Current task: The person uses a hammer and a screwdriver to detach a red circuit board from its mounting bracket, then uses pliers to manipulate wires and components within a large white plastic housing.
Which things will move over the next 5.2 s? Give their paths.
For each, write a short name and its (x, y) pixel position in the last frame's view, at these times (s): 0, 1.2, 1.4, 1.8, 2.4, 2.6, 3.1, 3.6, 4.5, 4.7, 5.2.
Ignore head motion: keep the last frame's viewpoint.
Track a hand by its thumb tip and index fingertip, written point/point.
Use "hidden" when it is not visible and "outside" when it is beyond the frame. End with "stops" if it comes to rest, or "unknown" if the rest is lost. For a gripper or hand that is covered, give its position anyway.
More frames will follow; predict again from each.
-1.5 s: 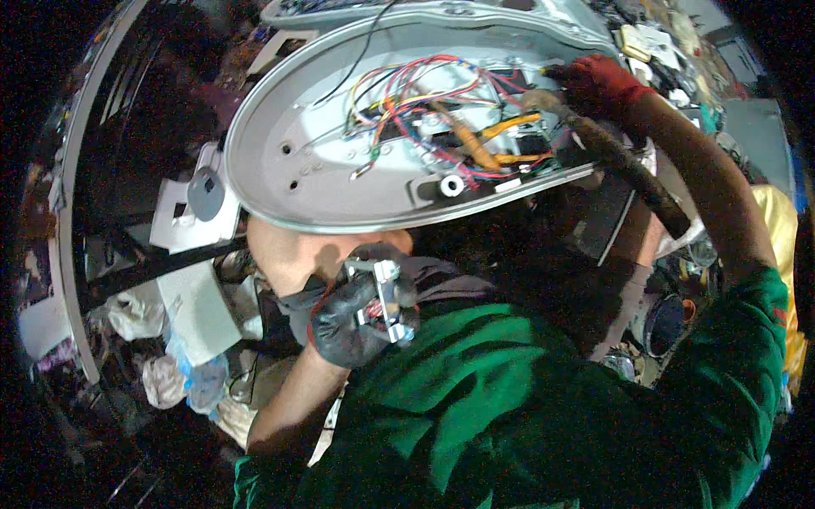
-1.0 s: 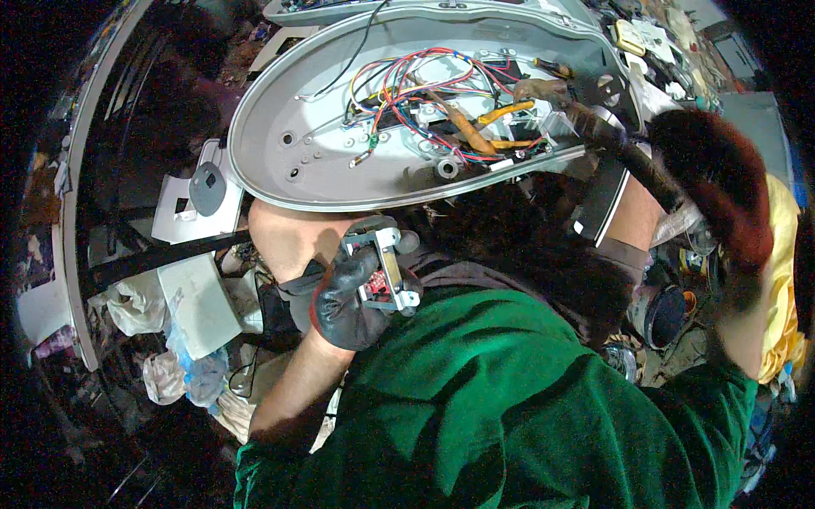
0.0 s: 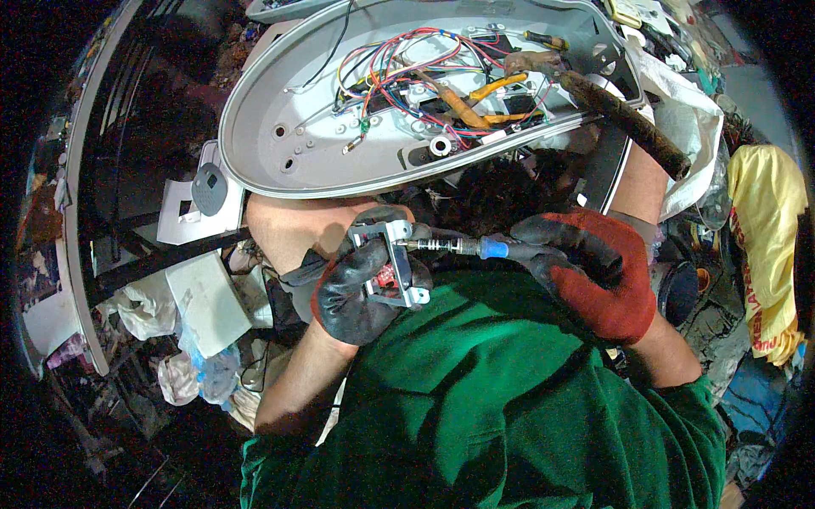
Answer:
metal bracket with red circuit board: (390, 266) (403, 284) (406, 283) (423, 292) (436, 287) (435, 285) (430, 280) (432, 279) (435, 277) (441, 273) (438, 268)
blue-handled screwdriver: (494, 249) (506, 269) (506, 271) (531, 283) (540, 279) (540, 273) (544, 261) (556, 263) (544, 259) (538, 250) (529, 245)
left hand: (372, 242)/(395, 209) (395, 282)/(401, 253) (396, 277)/(404, 249) (424, 287)/(437, 261) (432, 282)/(440, 256) (434, 283)/(444, 256) (427, 284)/(437, 250) (428, 292)/(433, 251) (442, 299)/(435, 245) (443, 296)/(436, 238) (438, 287)/(429, 234)
right hand: (550, 281)/(544, 229) (546, 295)/(539, 248) (550, 302)/(537, 253) (574, 284)/(554, 267) (574, 289)/(559, 253) (573, 294)/(548, 256) (580, 280)/(567, 234) (575, 278)/(566, 234) (563, 275)/(556, 233) (549, 271)/(541, 235) (537, 260)/(529, 227)

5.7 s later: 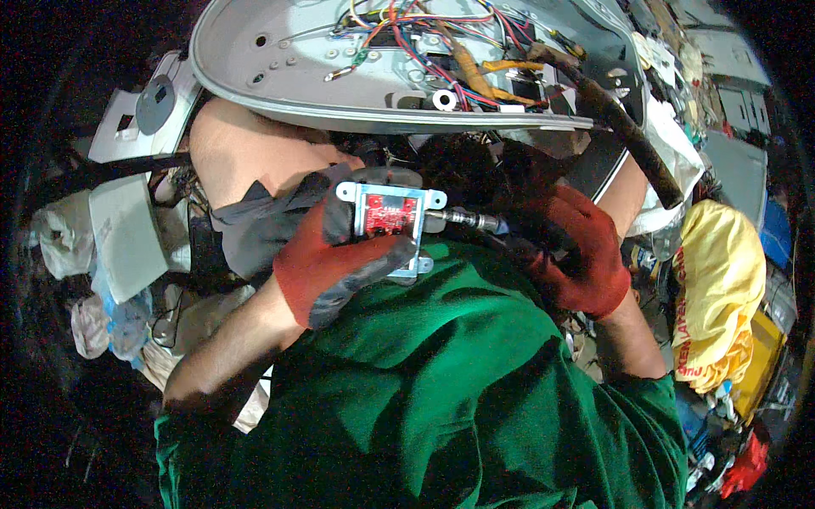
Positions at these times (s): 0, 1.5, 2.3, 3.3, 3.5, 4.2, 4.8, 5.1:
metal bracket with red circuit board: (390, 227) (363, 221) (404, 233) (409, 230) (405, 228) (413, 222) stops
left hand: (402, 242)/(404, 187) (374, 227)/(390, 173) (409, 255)/(422, 186) (412, 257)/(422, 185) (412, 251)/(421, 186) (419, 247)/(423, 182) (404, 241)/(416, 176) (420, 242)/(416, 178)
right hand: (537, 254)/(534, 211) (530, 268)/(525, 209) (539, 252)/(535, 199) (529, 257)/(532, 204) (517, 266)/(530, 202) (509, 261)/(520, 208) (502, 253)/(510, 207) (501, 255)/(511, 205)

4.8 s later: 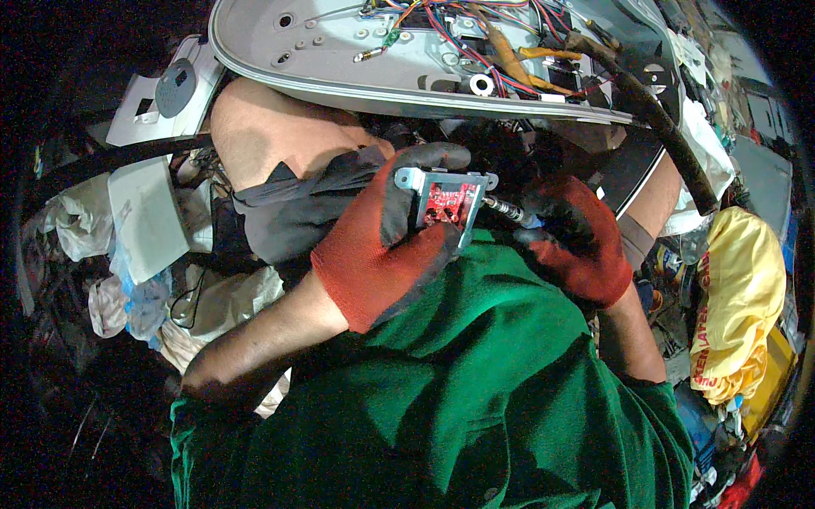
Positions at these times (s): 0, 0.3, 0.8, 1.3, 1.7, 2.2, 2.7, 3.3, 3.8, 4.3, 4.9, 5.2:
metal bracket with red circuit board: (447, 206) (445, 207) (429, 206) (411, 197) (440, 204) (446, 202) (442, 208) (443, 200) (441, 200) (445, 200) (455, 202) (428, 181)
blue-handled screwdriver: (531, 220) (529, 221) (527, 226) (535, 224) (529, 186) (522, 175) (524, 179) (525, 181) (525, 184) (531, 181) (533, 181) (520, 181)
left hand: (439, 231)/(453, 162) (455, 232)/(454, 164) (442, 222)/(441, 171) (406, 199)/(435, 163) (443, 230)/(441, 156) (448, 223)/(447, 149) (444, 224)/(450, 166) (422, 206)/(448, 159) (399, 193)/(446, 147) (410, 193)/(423, 142) (439, 230)/(434, 148) (420, 221)/(404, 150)
right hand: (536, 247)/(546, 200) (534, 249)/(548, 198) (531, 261)/(538, 201) (537, 259)/(536, 203) (514, 200)/(496, 196) (505, 190)/(491, 187) (500, 196)/(491, 197) (497, 201)/(485, 206) (510, 212)/(497, 190) (505, 203)/(497, 202) (513, 196)/(497, 190) (532, 192)/(497, 167)

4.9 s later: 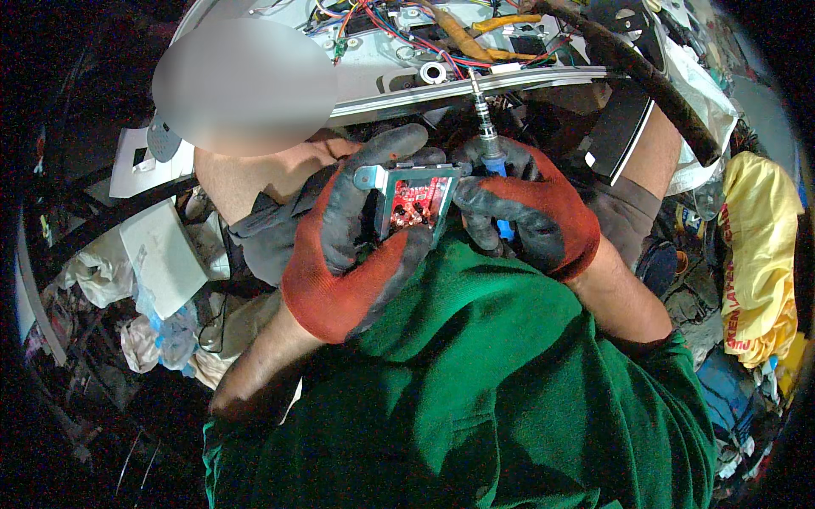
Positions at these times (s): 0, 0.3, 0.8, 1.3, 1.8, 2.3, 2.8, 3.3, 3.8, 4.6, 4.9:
metal bracket with red circuit board: (416, 202) (392, 185) (364, 200) (375, 204) (378, 209) (354, 103) (326, 24) (358, 38) (322, 27) (330, 45) (342, 50)
blue-handled screwdriver: (494, 164) (480, 167) (514, 221) (505, 214) (511, 210) (514, 102) (506, 59) (488, 61) (485, 67) (474, 102) (482, 111)
left hand: (407, 233)/(388, 153) (391, 226)/(363, 160) (351, 191)/(374, 145) (373, 190)/(384, 150) (382, 194)/(386, 162) (364, 94)/(358, 64) (339, 5)/outside (366, 26)/(368, 6) (314, 9)/outside (335, 22)/(339, 3) (356, 28)/(353, 7)
right hand: (473, 185)/(459, 181) (492, 176)/(456, 157) (538, 262)/(526, 190) (530, 248)/(523, 195) (534, 241)/(529, 197) (524, 147)/(533, 89) (513, 88)/(518, 38) (495, 89)/(509, 53) (505, 99)/(497, 53) (510, 122)/(488, 102) (521, 115)/(492, 104)

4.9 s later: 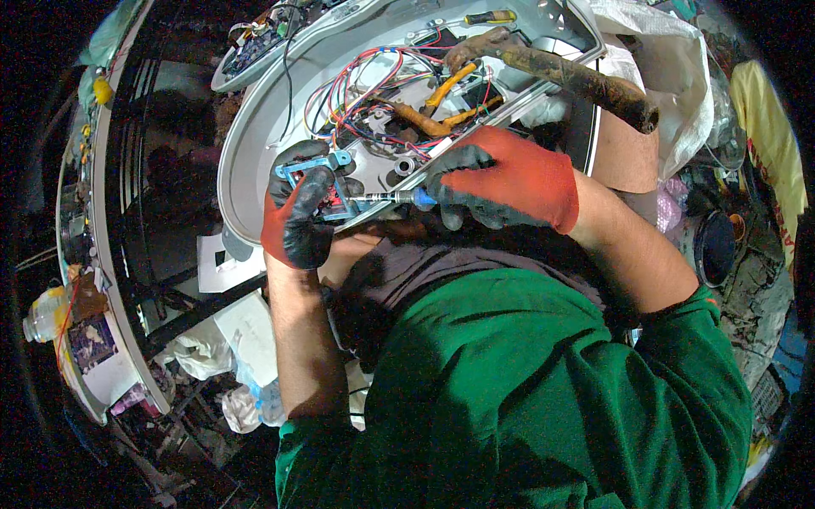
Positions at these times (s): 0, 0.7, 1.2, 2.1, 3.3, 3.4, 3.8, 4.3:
metal bracket with red circuit board: (322, 187) (323, 188) (327, 177) (342, 166) (339, 167) (335, 169) stops
blue-handled screwdriver: (422, 197) (424, 200) (422, 190) (432, 168) (439, 166) (435, 165) stops
left hand: (321, 173)/(318, 150) (320, 169)/(319, 148) (333, 172)/(333, 145) (315, 167)/(324, 141) (338, 183)/(317, 140) (343, 190)/(316, 147) (328, 182)/(313, 142) (336, 187)/(315, 140)
right hand: (445, 190)/(434, 184) (435, 197)/(430, 206) (448, 202)/(428, 154) (458, 178)/(440, 147) (461, 190)/(442, 141) (459, 180)/(440, 138) (458, 189)/(434, 144) (462, 179)/(438, 143)

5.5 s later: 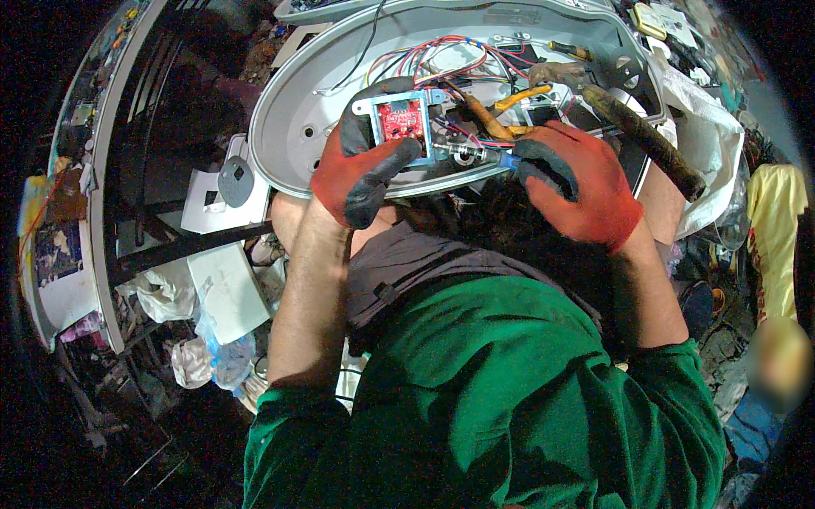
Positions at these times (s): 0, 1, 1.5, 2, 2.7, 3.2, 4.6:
metal bracket with red circuit board: (401, 129) (403, 135) (394, 125) (385, 125) (377, 124) (375, 120) (442, 118)
blue-handled screwdriver: (507, 159) (509, 152) (508, 154) (509, 141) (504, 144) (498, 142) (491, 98)
left hand: (408, 142)/(403, 99) (421, 137)/(406, 111) (416, 132)/(395, 102) (395, 110)/(381, 89) (403, 115)/(384, 98) (330, 108)/(361, 74) (424, 116)/(420, 82)
right hand: (534, 189)/(528, 139) (534, 180)/(532, 133) (528, 182)/(528, 135) (533, 168)/(532, 126) (529, 171)/(523, 129) (520, 168)/(511, 134) (520, 122)/(504, 84)

